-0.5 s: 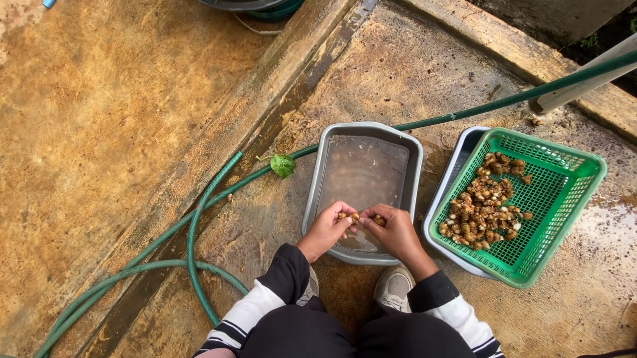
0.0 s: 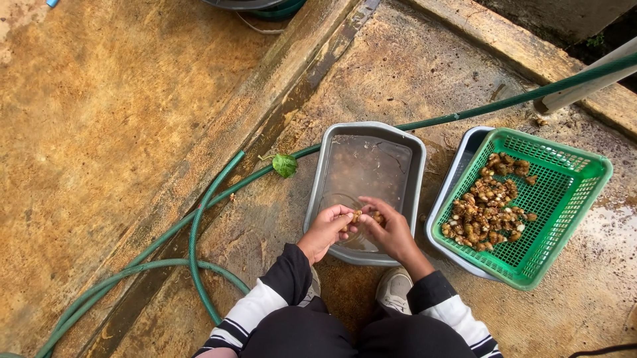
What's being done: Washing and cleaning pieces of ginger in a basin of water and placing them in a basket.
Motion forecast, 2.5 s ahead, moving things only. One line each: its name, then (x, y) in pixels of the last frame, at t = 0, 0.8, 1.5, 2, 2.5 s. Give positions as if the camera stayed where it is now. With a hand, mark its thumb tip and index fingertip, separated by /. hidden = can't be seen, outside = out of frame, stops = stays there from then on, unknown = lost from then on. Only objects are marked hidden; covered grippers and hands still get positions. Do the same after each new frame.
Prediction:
left hand: (350, 216)/(355, 216) (341, 213)/(335, 204) (335, 240)/(342, 226) (333, 241)/(337, 235) (338, 233)/(338, 227)
right hand: (365, 214)/(365, 204) (354, 228)/(351, 219) (443, 216)/(445, 211) (377, 212)/(371, 202) (377, 230)/(377, 221)

